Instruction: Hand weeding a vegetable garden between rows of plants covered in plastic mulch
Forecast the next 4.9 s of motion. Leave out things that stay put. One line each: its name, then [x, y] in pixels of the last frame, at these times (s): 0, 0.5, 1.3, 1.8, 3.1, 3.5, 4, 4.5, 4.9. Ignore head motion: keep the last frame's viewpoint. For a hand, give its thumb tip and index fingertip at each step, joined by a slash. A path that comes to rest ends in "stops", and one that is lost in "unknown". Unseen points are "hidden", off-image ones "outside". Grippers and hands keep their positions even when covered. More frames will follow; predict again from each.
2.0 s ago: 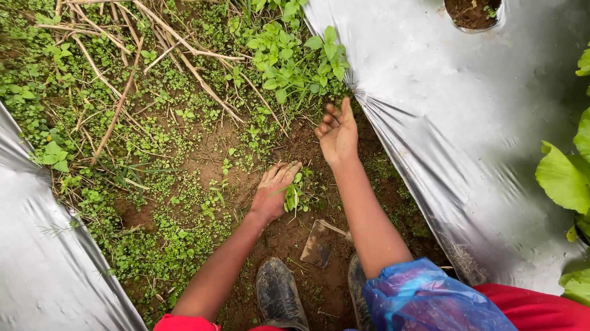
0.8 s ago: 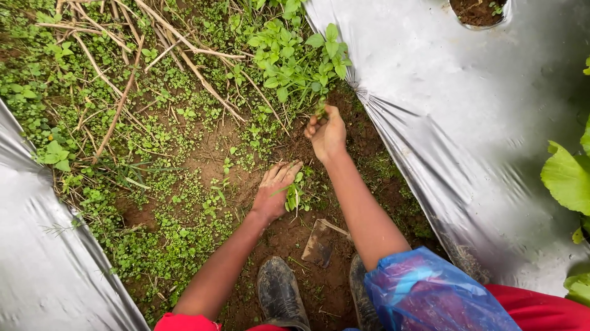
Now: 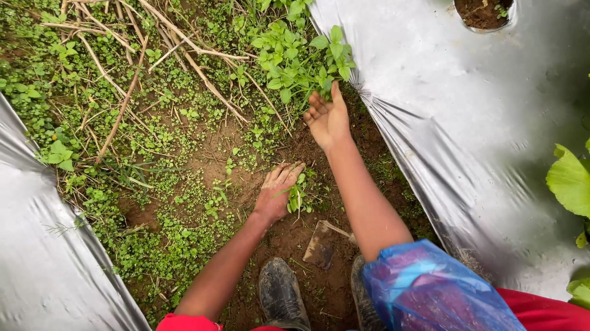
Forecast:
tuft of grass: [322, 85] [320, 103] [303, 189] [303, 189] hidden hidden hidden hidden hidden
right hand: [335, 85]/[319, 94] [331, 99]/[321, 105] [320, 103]/[309, 118] [320, 106]/[310, 113] [315, 108]/[321, 126] [314, 113]/[326, 116] [299, 112]/[307, 118] [314, 88]/[320, 98] [318, 73]/[324, 86]

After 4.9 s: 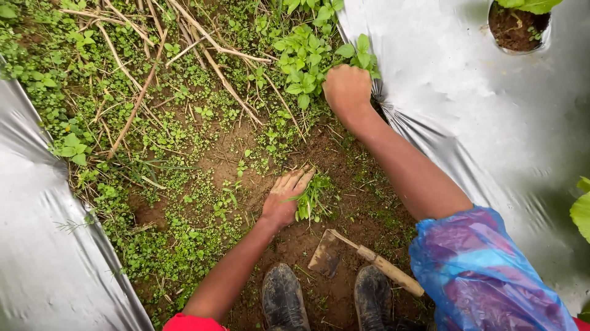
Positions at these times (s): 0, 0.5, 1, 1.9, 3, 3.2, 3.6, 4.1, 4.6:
broad-leaved weed sprig: [361, 57] [361, 57] [361, 57] [361, 57] [361, 57] [340, 64] [336, 70] [336, 76] [310, 170]
left hand: [294, 203]/[311, 174] [293, 203]/[311, 173] [296, 202]/[312, 173] [298, 208]/[314, 174] [294, 203]/[314, 174] [278, 203]/[314, 172] [278, 203]/[313, 172] [285, 202]/[313, 172] [285, 206]/[302, 163]
right hand: [337, 81]/[342, 94] [319, 103]/[334, 112] [327, 83]/[336, 91] [366, 94]/[374, 81] [363, 82]/[365, 80] [347, 70]/[346, 64] [347, 76]/[339, 75] [348, 85]/[340, 95] [317, 179]/[315, 163]

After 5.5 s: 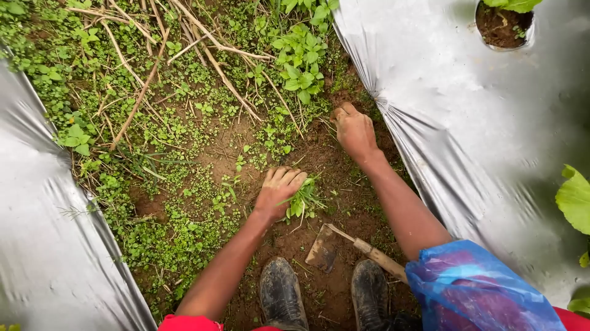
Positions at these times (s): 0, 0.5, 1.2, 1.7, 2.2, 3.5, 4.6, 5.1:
left hand: [285, 193]/[303, 178] [298, 197]/[300, 177] [300, 196]/[301, 176] [295, 189]/[305, 165] stops
right hand: [334, 124]/[333, 121] [320, 116]/[318, 106] [307, 118]/[303, 113] [309, 167]/[309, 167] [324, 120]/[316, 118] [315, 108]/[314, 107] [298, 125]/[295, 117] [301, 138]/[297, 136]

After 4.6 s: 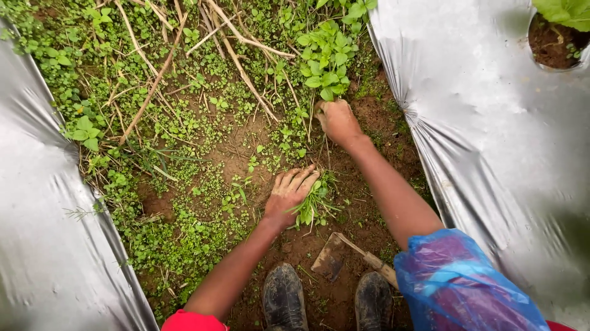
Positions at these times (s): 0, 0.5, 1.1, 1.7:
left hand: [307, 195]/[318, 174] [308, 197]/[318, 174] [311, 200]/[317, 175] [287, 192]/[323, 171]
right hand: [316, 126]/[313, 117] [317, 139]/[313, 137] [316, 154]/[314, 153] [332, 188]/[328, 165]

